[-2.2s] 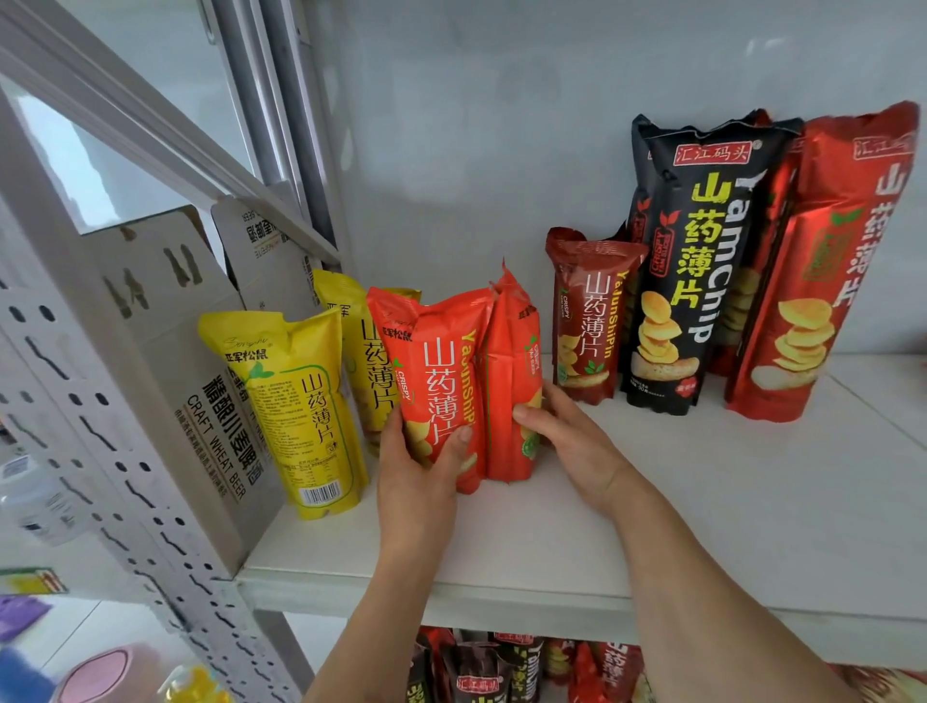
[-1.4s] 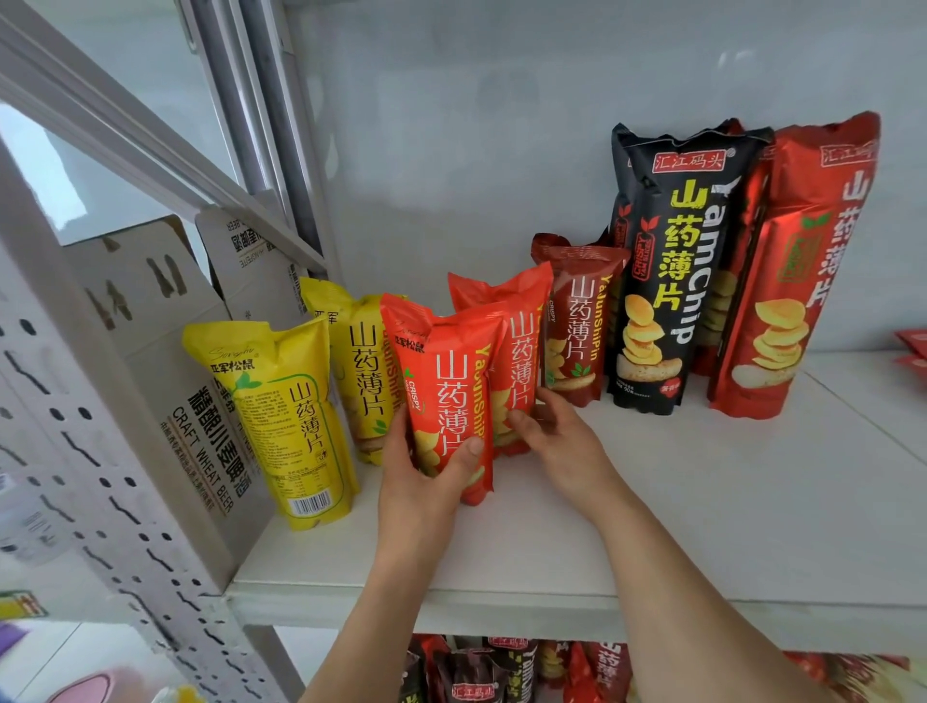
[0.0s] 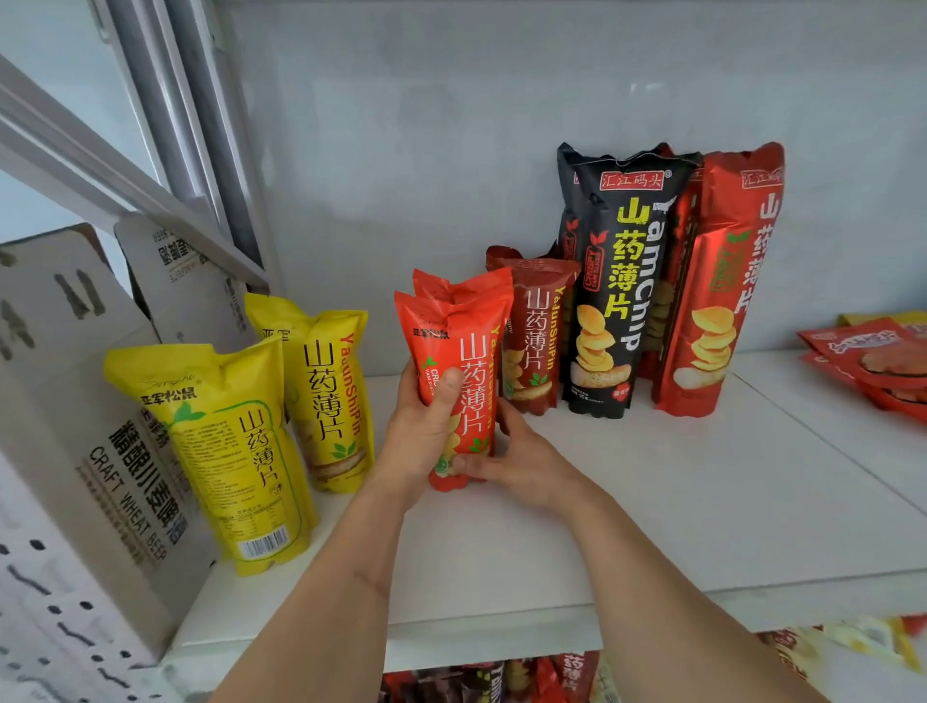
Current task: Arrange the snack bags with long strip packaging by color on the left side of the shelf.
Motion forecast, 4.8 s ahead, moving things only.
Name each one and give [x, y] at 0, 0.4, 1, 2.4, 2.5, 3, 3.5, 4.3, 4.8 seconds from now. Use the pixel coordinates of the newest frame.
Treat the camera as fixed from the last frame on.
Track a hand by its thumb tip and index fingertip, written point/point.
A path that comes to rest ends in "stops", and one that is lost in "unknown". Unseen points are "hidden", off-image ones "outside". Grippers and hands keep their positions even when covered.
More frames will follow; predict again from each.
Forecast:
small bright red yam chip bag: [456, 380] [450, 358] [460, 338] [471, 329] stops
small bright red yam chip bag: [466, 287] [457, 271] [459, 260] [466, 252] stops
small yellow yam chip bag: [229, 452] [229, 452] [229, 452] [229, 452] [229, 452] [237, 435] [274, 425] [294, 429] [320, 448]
small yellow yam chip bag: [322, 391] [322, 391] [322, 391] [322, 391] [322, 391] [330, 391] [332, 390] [368, 391] [362, 395]
left hand: [461, 368]/[449, 355] [459, 339]/[445, 335] [461, 321]/[451, 321] [456, 358]/[421, 350] [452, 372]/[422, 357] [288, 475]/[251, 446] [273, 476]/[203, 446] [305, 497]/[246, 428] [320, 506]/[268, 432]
right hand: [443, 465]/[475, 392] [447, 437]/[455, 380] [441, 403]/[465, 362] [472, 405]/[488, 398] [456, 401]/[469, 396] [358, 425]/[371, 405] [315, 449]/[349, 407] [363, 457]/[383, 414] [369, 431]/[371, 408]

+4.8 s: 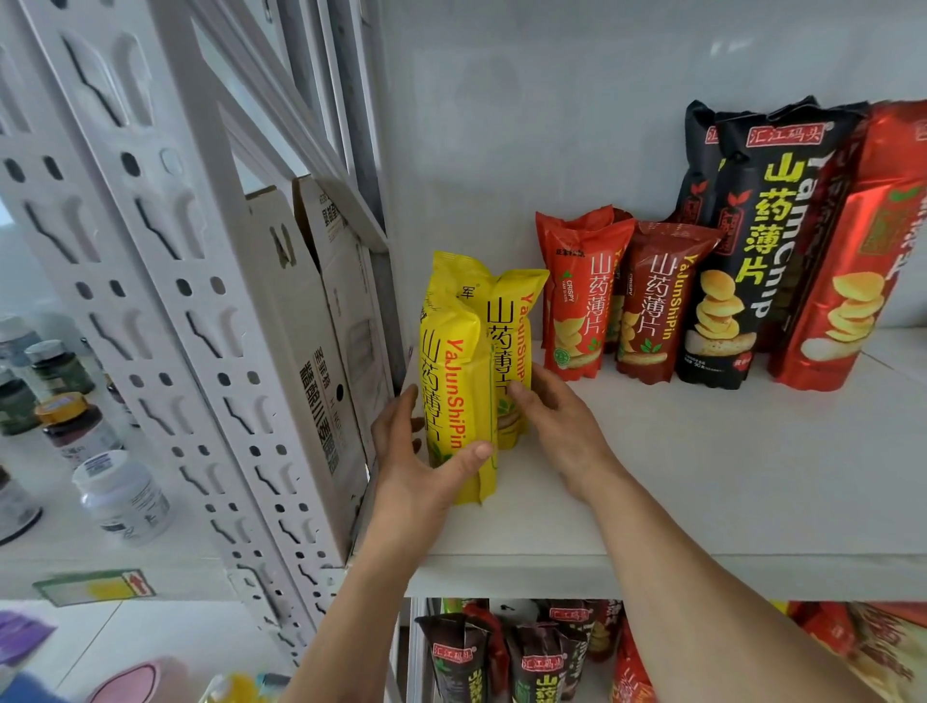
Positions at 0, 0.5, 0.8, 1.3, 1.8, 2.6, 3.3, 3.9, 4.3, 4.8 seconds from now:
small yellow yam chip bag: [456, 399] [475, 380] [491, 385] [510, 363] [511, 328] [522, 323] [517, 313] [523, 302] [528, 297] [528, 314]
small yellow yam chip bag: [505, 348] [517, 326] [497, 278] [499, 262] [514, 238] [513, 238] [508, 232] [520, 223] stops
left hand: [489, 441]/[418, 379] [498, 435]/[440, 382] [473, 382]/[437, 347] [518, 386]/[486, 346] [540, 348]/[505, 330] [526, 360]/[510, 342] [525, 328]/[505, 308] [519, 323]/[520, 310] [518, 318]/[522, 310] [512, 351]/[481, 347]
right hand: [507, 384]/[505, 363] [511, 396]/[513, 370] [473, 476]/[531, 385] [504, 441]/[508, 398] [506, 398]/[518, 364] [495, 409]/[521, 356] [506, 382]/[540, 358] [511, 365]/[544, 362] [518, 363]/[546, 359] [561, 375]/[567, 377]

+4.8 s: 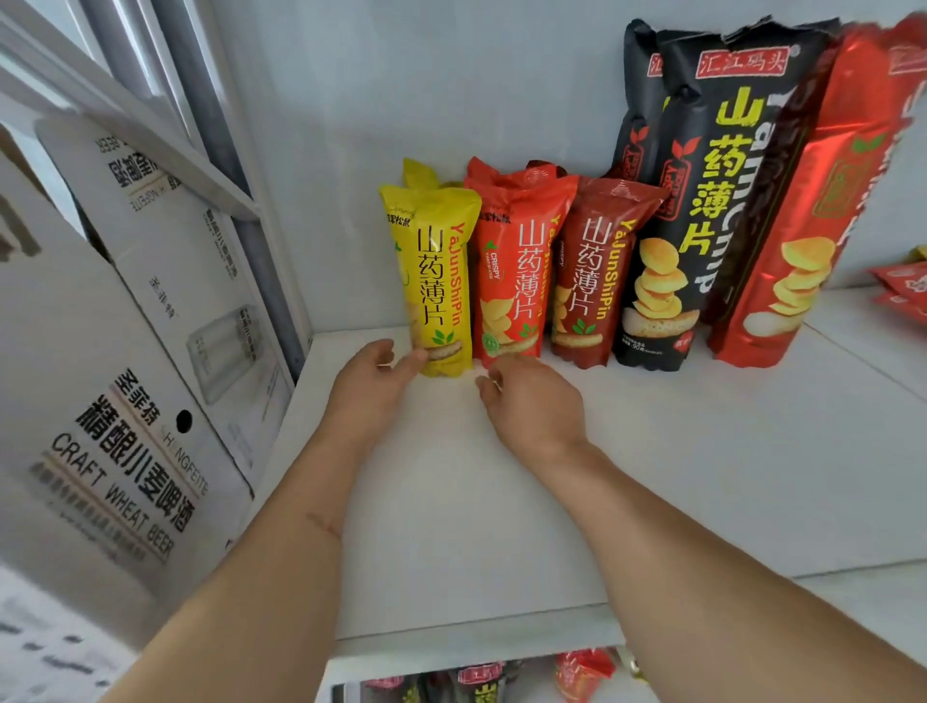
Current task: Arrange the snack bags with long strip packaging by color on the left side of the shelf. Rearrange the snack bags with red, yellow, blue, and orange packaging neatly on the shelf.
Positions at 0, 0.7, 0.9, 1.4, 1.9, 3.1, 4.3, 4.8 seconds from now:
pair of red snack pouches: [904, 283] [904, 283] [904, 283] [904, 283] [902, 312] [803, 323] [804, 256] [798, 240]
red snack pouch: hidden hidden hidden outside outside outside outside [886, 324]
left hand: [424, 346]/[391, 339] [824, 448]/[805, 430] [920, 424]/[895, 403] outside/[882, 326] outside [899, 304]/[895, 308] [915, 265]/[906, 257] [913, 262]/[902, 261]
right hand: [484, 373]/[492, 373] outside outside outside outside outside outside outside

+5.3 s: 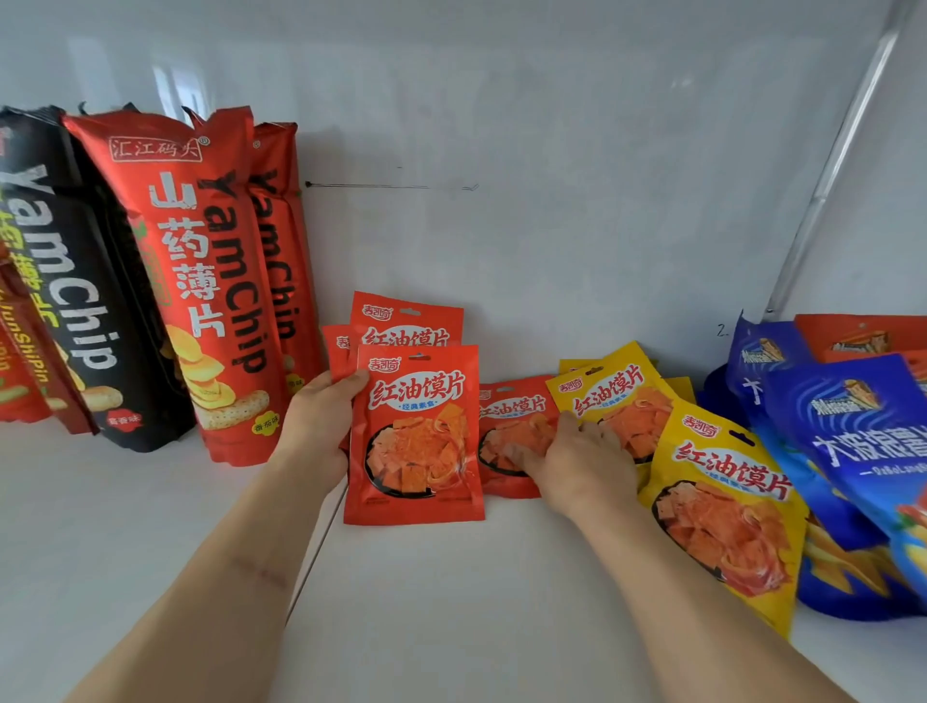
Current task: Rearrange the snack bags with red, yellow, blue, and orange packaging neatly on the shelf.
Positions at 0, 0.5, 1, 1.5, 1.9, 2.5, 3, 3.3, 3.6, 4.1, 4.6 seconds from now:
pair of red snack pouches: [401, 330] [389, 323] [408, 318] [451, 317] [479, 328] [437, 347] [437, 347] [445, 342] [443, 344] [428, 343] [398, 357]
red snack pouch: [416, 435] [414, 430] [402, 430] [437, 354] [442, 368] [409, 469] [422, 393] [451, 385] [453, 385] [425, 380] [397, 382]
red snack pouch: [517, 432] [535, 413] [475, 445] [479, 464] [495, 473] [493, 498] [481, 500] [484, 503] [485, 503] [457, 484] [372, 465]
left hand: [370, 363]/[375, 362] [360, 360]/[365, 357] [382, 360]/[391, 358] [419, 365]/[424, 364] [422, 365]/[443, 368] [396, 348]/[413, 354] [402, 347]/[416, 352] [408, 348]/[423, 355] [411, 350]/[422, 359] [384, 345]/[387, 363] [342, 394]/[336, 379]
right hand: [506, 438]/[566, 410] [531, 429]/[563, 378] [474, 470]/[498, 429] [494, 399]/[496, 406] [509, 412]/[512, 404] [484, 436]/[488, 427] [466, 434]/[486, 412] [468, 440]/[487, 414] [472, 442]/[489, 426] [453, 433]/[466, 424] [388, 417]/[410, 419]

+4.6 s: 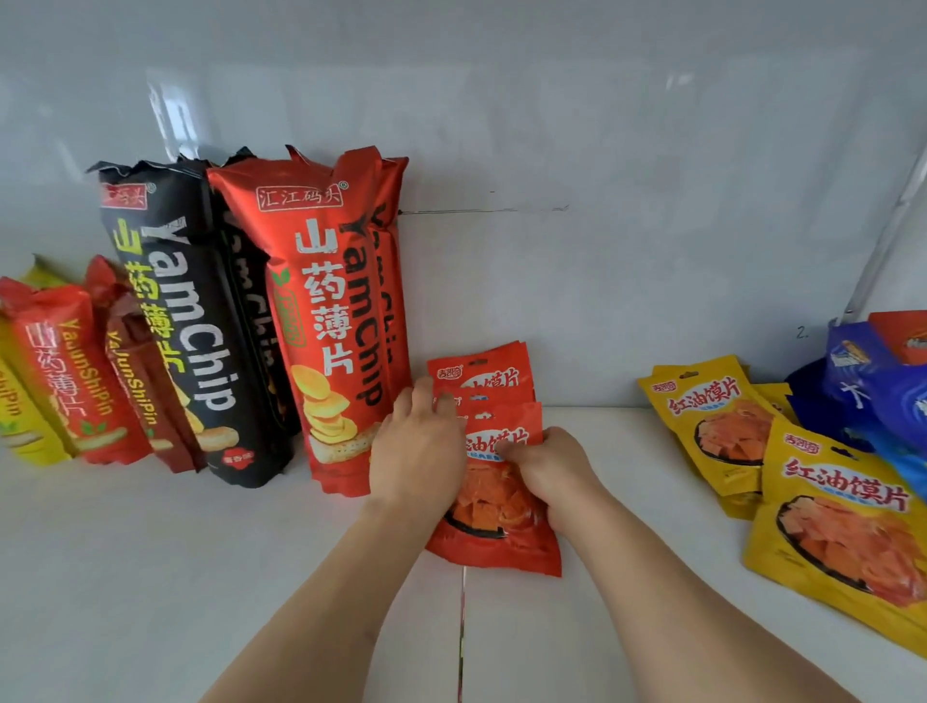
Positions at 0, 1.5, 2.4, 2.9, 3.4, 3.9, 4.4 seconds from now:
yellow snack pouch: [721, 423] [730, 416] [679, 401] [675, 385] [653, 374] [622, 367] [582, 321]
yellow snack pouch: [847, 533] [825, 535] [731, 528] [705, 500] [689, 482] [657, 469] [618, 429]
yellow snack pouch: hidden [777, 416] [777, 416] [777, 416] [750, 435] [750, 456] [781, 434]
left hand: [450, 420]/[437, 404] [726, 414]/[691, 420] [639, 413]/[666, 427] [671, 437]/[665, 430] [659, 436]/[659, 422] [624, 420]/[629, 409] [582, 389]/[576, 379]
right hand: [491, 438]/[507, 439] [845, 516]/[861, 505] [741, 478]/[762, 450] [730, 440]/[752, 434] [753, 425]/[775, 427] [752, 449]/[787, 421] [794, 431]/[822, 397]

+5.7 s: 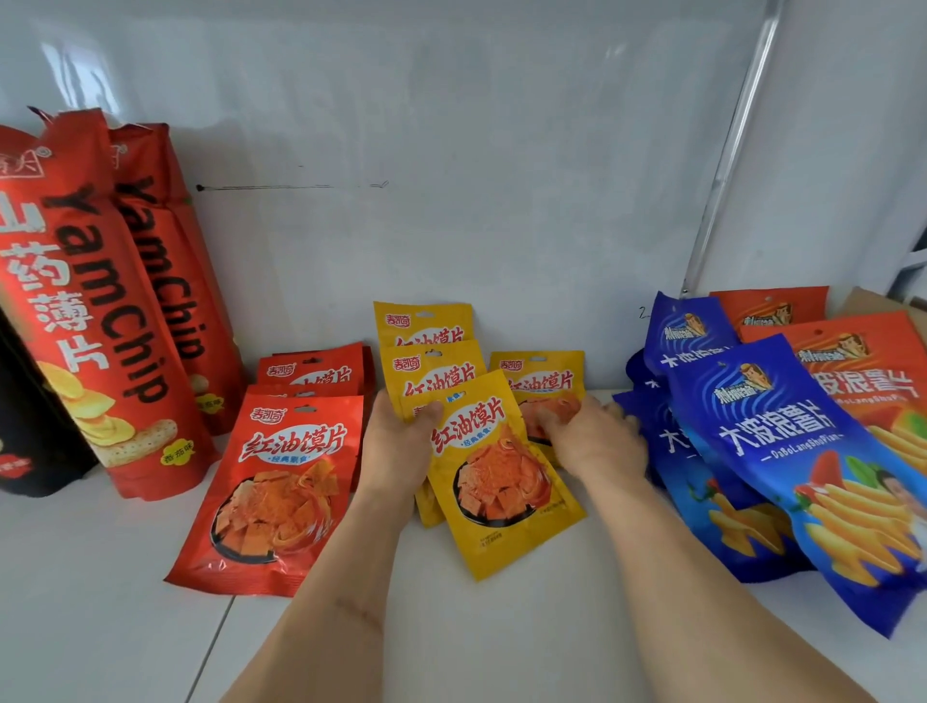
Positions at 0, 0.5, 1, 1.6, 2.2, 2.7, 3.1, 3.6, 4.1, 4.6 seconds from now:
yellow snack pouch: [426, 328] [420, 327] [404, 313] [412, 318] [420, 319] [422, 349] [424, 365] stops
yellow snack pouch: [435, 377] [430, 378] [416, 360] [422, 357] [430, 350] [436, 380] [449, 378] [430, 378] stops
yellow snack pouch: [495, 473] [495, 470] [486, 453] [451, 404] [454, 385] [451, 399] [468, 402] [448, 400] stops
yellow snack pouch: [539, 394] [574, 378] [624, 361] [523, 499] [506, 506] [457, 513] [473, 515] [435, 507] stops
blue wavy chip bag: [804, 471] [804, 471] [804, 471] [804, 471] [804, 471] [804, 471] [804, 471] [804, 471] outside outside
blue wavy chip bag: [688, 341] [688, 341] [688, 341] [688, 341] [688, 341] [688, 341] [688, 341] [688, 341] [899, 419] [828, 445]
left hand: [436, 395]/[427, 383] [430, 393]/[419, 383] [414, 384]/[402, 372] [426, 376]/[418, 369] [451, 395]/[441, 381] [429, 404]/[404, 399] [448, 415]/[428, 389] [633, 436]/[617, 405] [702, 398]/[705, 416] [639, 413]/[647, 415]
right hand: [540, 404]/[583, 407] [568, 393]/[620, 342] [611, 381]/[671, 321] [531, 503]/[531, 426] [492, 442]/[511, 429] [474, 457]/[513, 459] [488, 442]/[538, 437] [775, 422]/[770, 420] [858, 482]/[908, 457] [869, 447]/[887, 425]

